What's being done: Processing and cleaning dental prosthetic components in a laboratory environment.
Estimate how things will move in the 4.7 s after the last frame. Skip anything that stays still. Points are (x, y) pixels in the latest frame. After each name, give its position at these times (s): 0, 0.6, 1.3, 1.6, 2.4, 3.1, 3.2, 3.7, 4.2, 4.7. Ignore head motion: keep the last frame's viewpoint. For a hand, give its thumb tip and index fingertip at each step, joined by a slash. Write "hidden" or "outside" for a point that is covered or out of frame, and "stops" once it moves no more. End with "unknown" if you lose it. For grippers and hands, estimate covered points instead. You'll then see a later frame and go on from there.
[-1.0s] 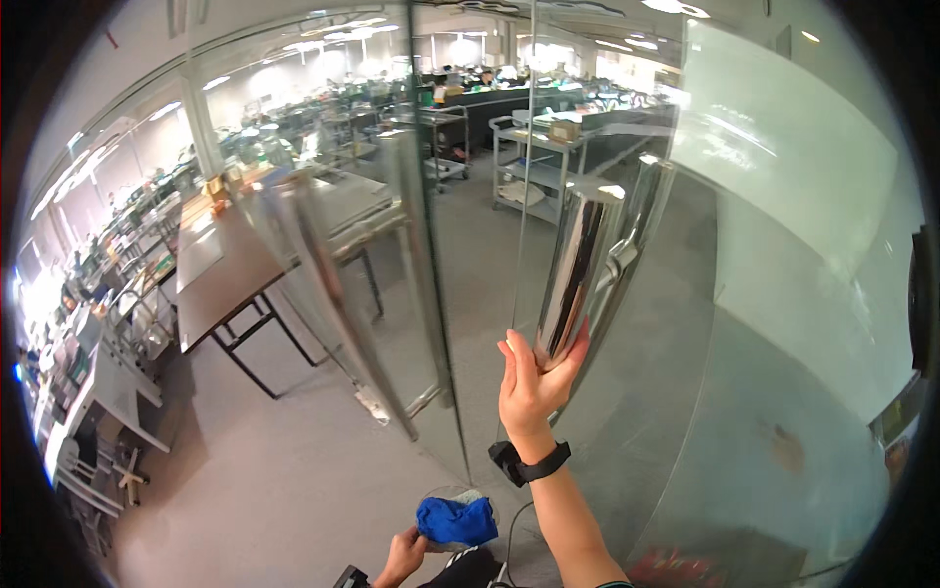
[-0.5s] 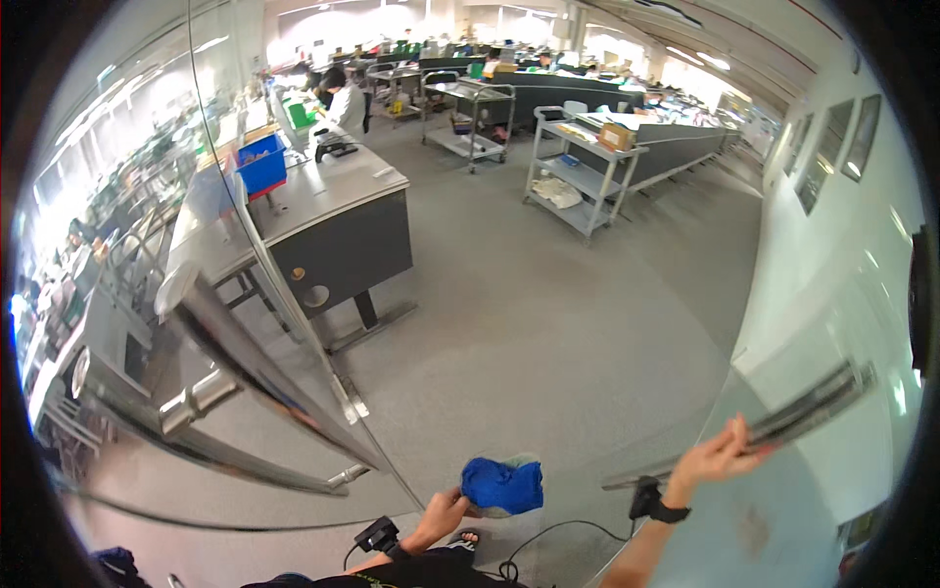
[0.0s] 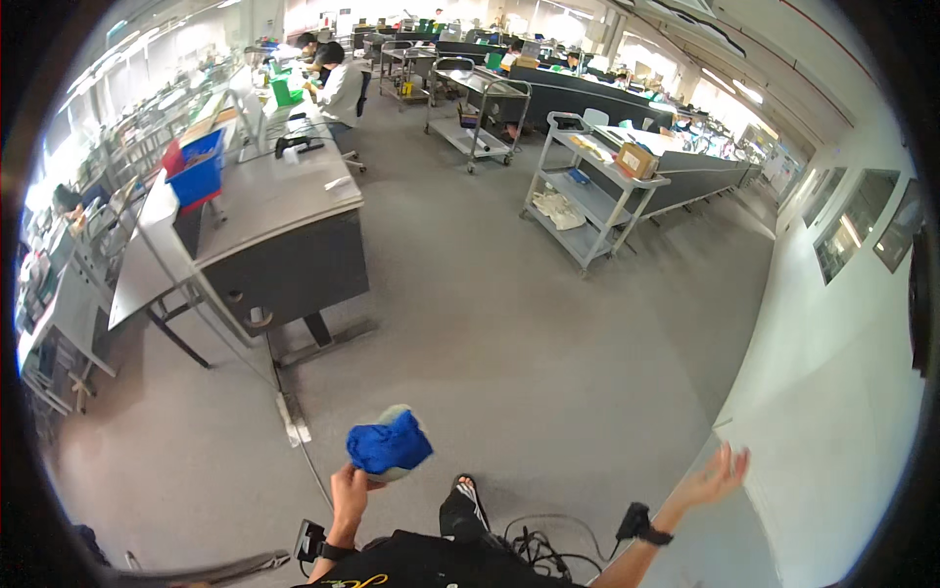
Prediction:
blue and grey cloth bundle: (389, 444) (426, 236) (480, 120) (511, 100) (590, 106) (614, 130) stops
left hand: (362, 471)/(372, 468) (398, 265)/(404, 270) (463, 132)/(466, 137) (494, 106)/(495, 111) (582, 112)/(582, 115) (609, 136)/(608, 139) (610, 134)/(608, 138) (573, 140)/(575, 144) (564, 139)/(562, 140) (615, 121)/(615, 124)
right hand: (720, 455)/(726, 444) (590, 357)/(596, 360) (570, 184)/(573, 191) (543, 117)/(542, 117) (570, 113)/(570, 116) (575, 97)/(572, 99) (576, 96)/(574, 99) (563, 99)/(562, 102) (590, 102)/(593, 104) (612, 119)/(617, 118)

